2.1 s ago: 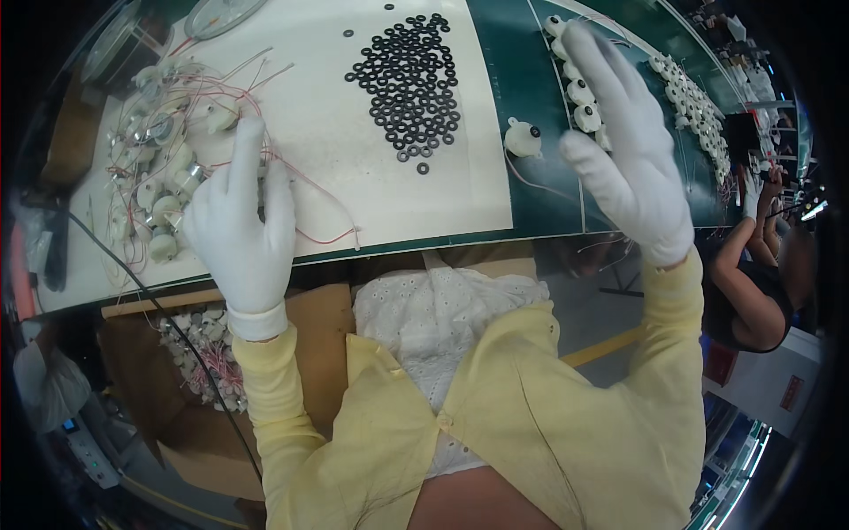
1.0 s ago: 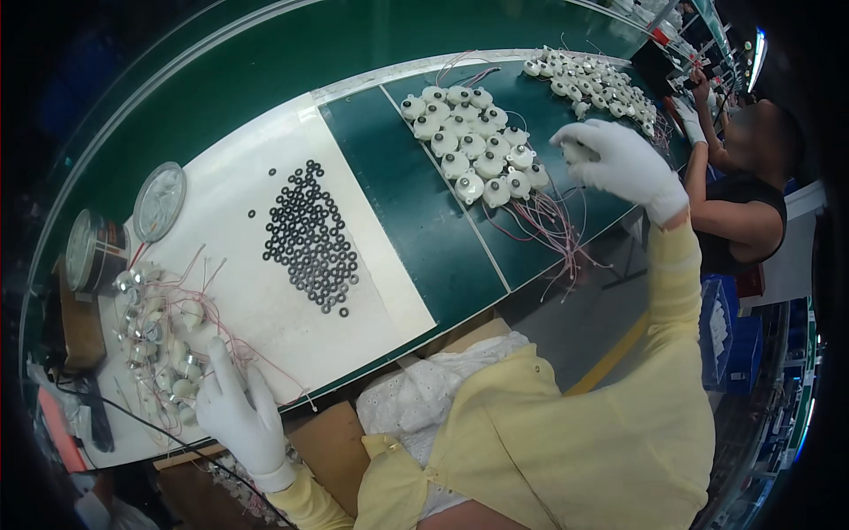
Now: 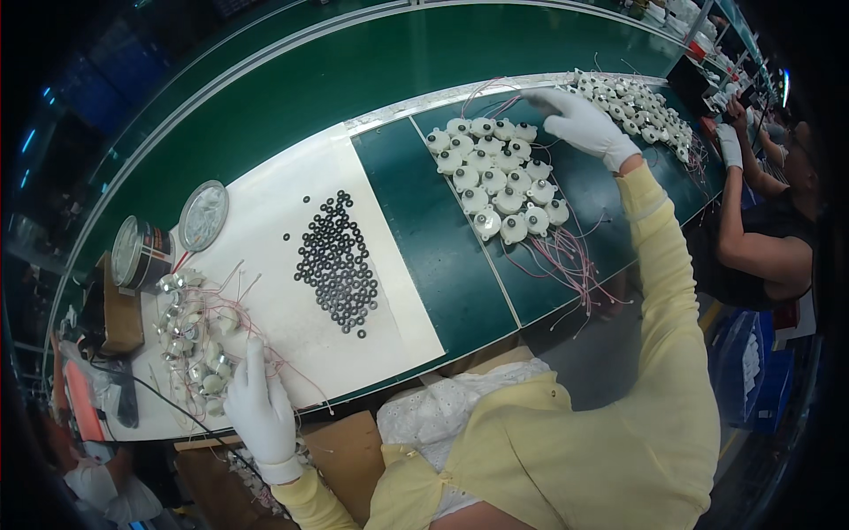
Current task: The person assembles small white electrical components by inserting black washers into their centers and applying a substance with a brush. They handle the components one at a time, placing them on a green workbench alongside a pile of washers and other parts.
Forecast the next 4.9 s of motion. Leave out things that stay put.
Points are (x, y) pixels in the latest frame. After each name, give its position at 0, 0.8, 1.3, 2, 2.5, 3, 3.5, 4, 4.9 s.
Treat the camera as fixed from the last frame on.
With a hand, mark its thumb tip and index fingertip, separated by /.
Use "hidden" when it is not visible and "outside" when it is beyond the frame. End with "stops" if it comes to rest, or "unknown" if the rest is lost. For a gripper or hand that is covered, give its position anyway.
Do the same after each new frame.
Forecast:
white round motor with wires: (227, 319) (239, 298) (157, 250) (428, 303) (447, 247) (444, 260) (411, 274) (382, 286) (405, 276)
white round motor with wires: hidden hidden hidden (228, 357) (259, 361) (286, 395) (293, 408) stops
left hand: (265, 370)/(255, 341) (207, 383)/(176, 341) (237, 316)/(203, 302) (205, 356)/(174, 352) (272, 348)/(253, 337) (292, 380)/(281, 367) (299, 394)/(292, 393) stops
right hand: (539, 115)/(524, 93) (217, 356)/(174, 298) (107, 269)/(90, 261) (394, 317)/(378, 301) (423, 242)/(417, 234) (436, 247)/(420, 224) (406, 287)/(396, 267) (391, 295)/(367, 287) (430, 277)/(393, 274)

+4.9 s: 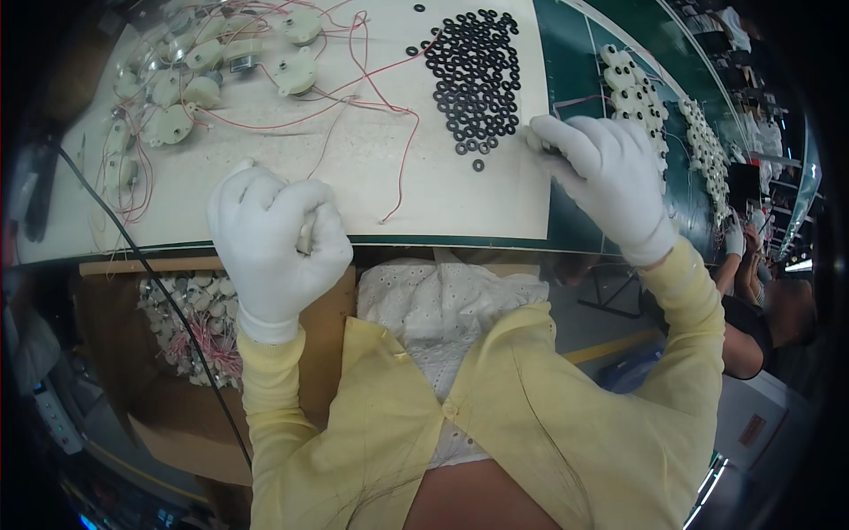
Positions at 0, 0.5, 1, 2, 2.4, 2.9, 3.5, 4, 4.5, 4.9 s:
white round motor with wires: (539, 138) (574, 178) (720, 235) hidden hidden hidden hidden hidden hidden hidden
white round motor with wires: (305, 233) (293, 230) (283, 233) (295, 236) (317, 232) (333, 232) (336, 243) stops
left hand: (316, 207)/(320, 200) (304, 213)/(311, 201) (288, 214)/(300, 203) (307, 209)/(312, 197) (320, 211)/(325, 199) (329, 209)/(326, 203) (342, 220)/(330, 207) stops
right hand: (561, 156)/(541, 128) (582, 206)/(583, 156) (705, 249)/(713, 218) (658, 102)/(660, 79) outside outside unknown

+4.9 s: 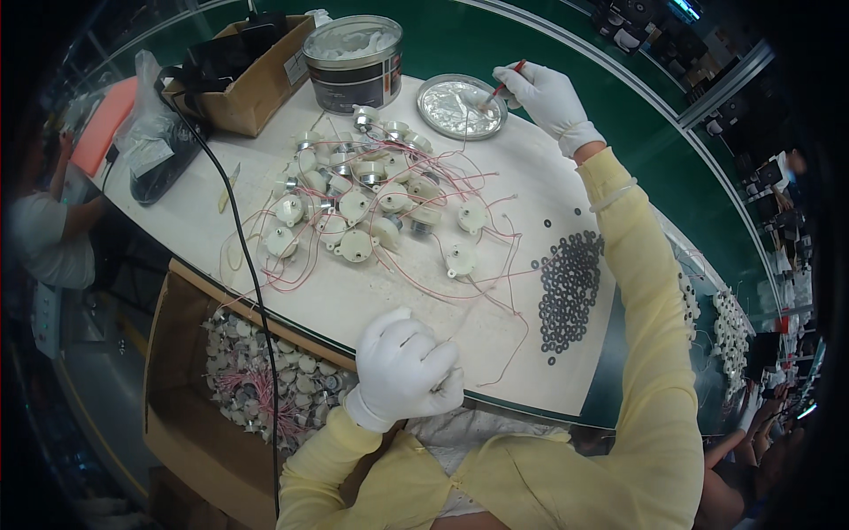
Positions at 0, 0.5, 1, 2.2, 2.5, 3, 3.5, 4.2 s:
small red-handled brush: (500, 87) (512, 84) (501, 82) (718, 289) (705, 286) stops
left hand: (447, 372)/(448, 357) (445, 371)/(447, 355) (445, 371)/(447, 355) (412, 361)/(419, 350) (404, 370)/(404, 350) (401, 374)/(398, 350) (395, 369)/(396, 348) (407, 372)/(402, 348)
right hand: (499, 72)/(498, 78) (507, 68)/(511, 81) (497, 67)/(497, 78) (740, 288)/(728, 278) (721, 284)/(709, 278) (716, 284)/(705, 277) (715, 288)/(705, 281) (720, 282)/(708, 273)

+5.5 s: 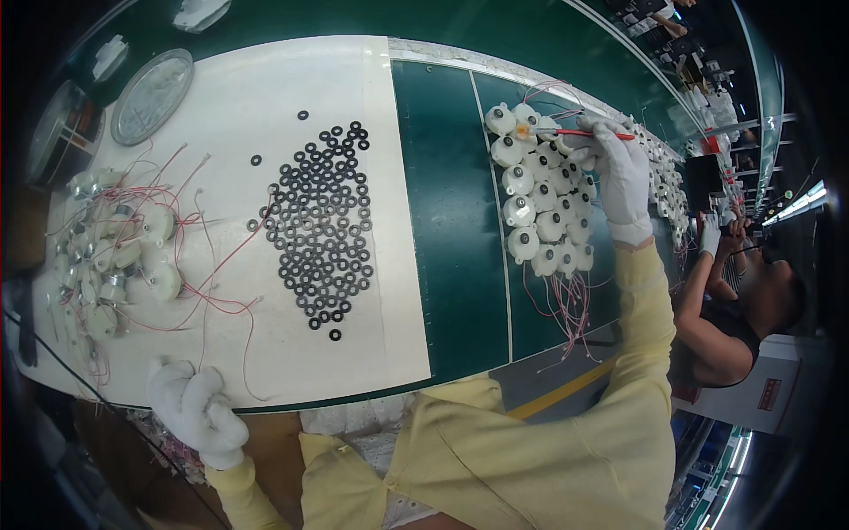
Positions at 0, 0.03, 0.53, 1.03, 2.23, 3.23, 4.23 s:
small red-handled brush: (570, 132) (570, 133) (574, 139) (559, 142) (567, 172) (588, 171) (605, 164)
right hand: (602, 126)/(576, 119) (600, 126)/(575, 120) (604, 135)/(581, 129) (591, 134)/(567, 129) (595, 166)/(578, 159) (618, 167)/(595, 160) (636, 163)/(611, 152)

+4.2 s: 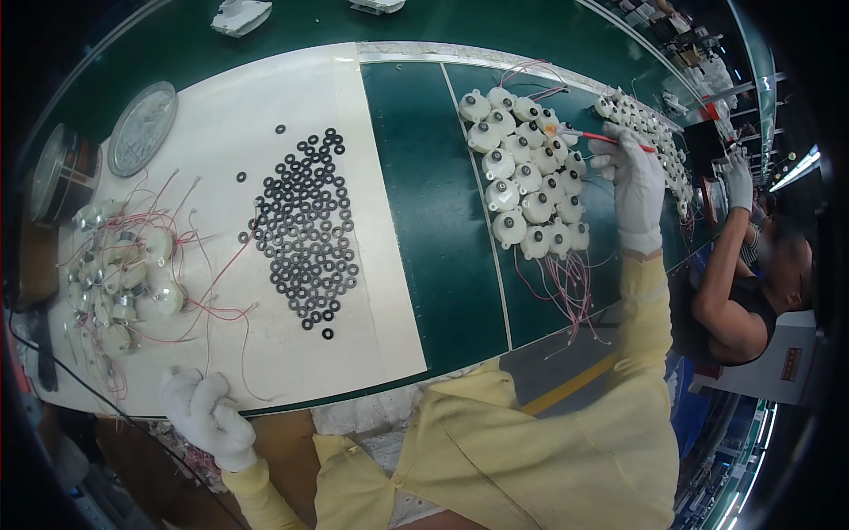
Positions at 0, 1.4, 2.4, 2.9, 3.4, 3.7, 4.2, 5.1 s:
small red-handled brush: (594, 138) (577, 123) (579, 133) (580, 133) (601, 143) (594, 142) (598, 143) (604, 153)
right hand: (625, 133)/(599, 126) (607, 120)/(584, 114) (605, 153)/(586, 134) (608, 152)/(587, 133) (623, 175)/(609, 146) (617, 176)/(601, 146) (628, 175)/(605, 148) (640, 187)/(614, 156)

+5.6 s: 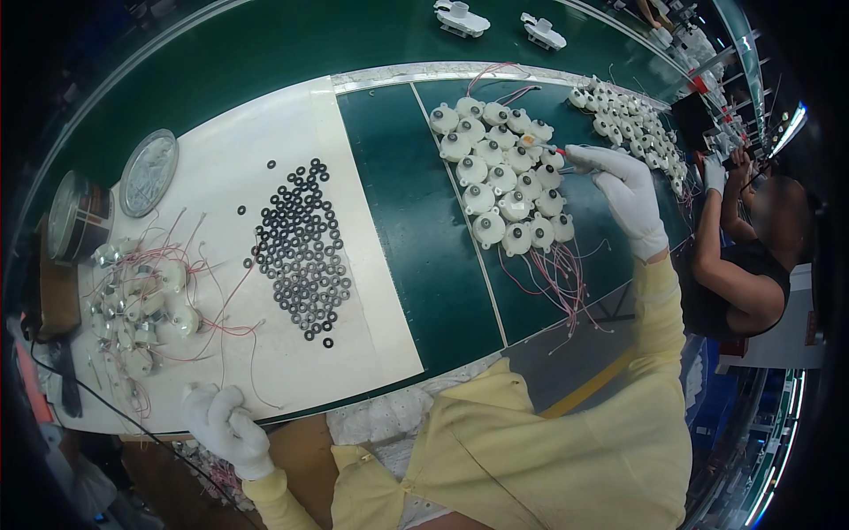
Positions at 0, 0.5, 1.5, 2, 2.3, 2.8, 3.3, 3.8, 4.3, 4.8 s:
small red-handled brush: (561, 151) (578, 155) (583, 162) (583, 160) (578, 165) (586, 163) (584, 159) (585, 170) (558, 155) (565, 163)
right hand: (598, 178)/(570, 150) (615, 186)/(588, 154) (614, 194)/(591, 166) (617, 191)/(593, 164) (612, 197)/(589, 169) (619, 191)/(597, 164) (617, 183)/(593, 160) (622, 196)/(596, 174) (596, 181)/(569, 161) (600, 186)/(577, 165)

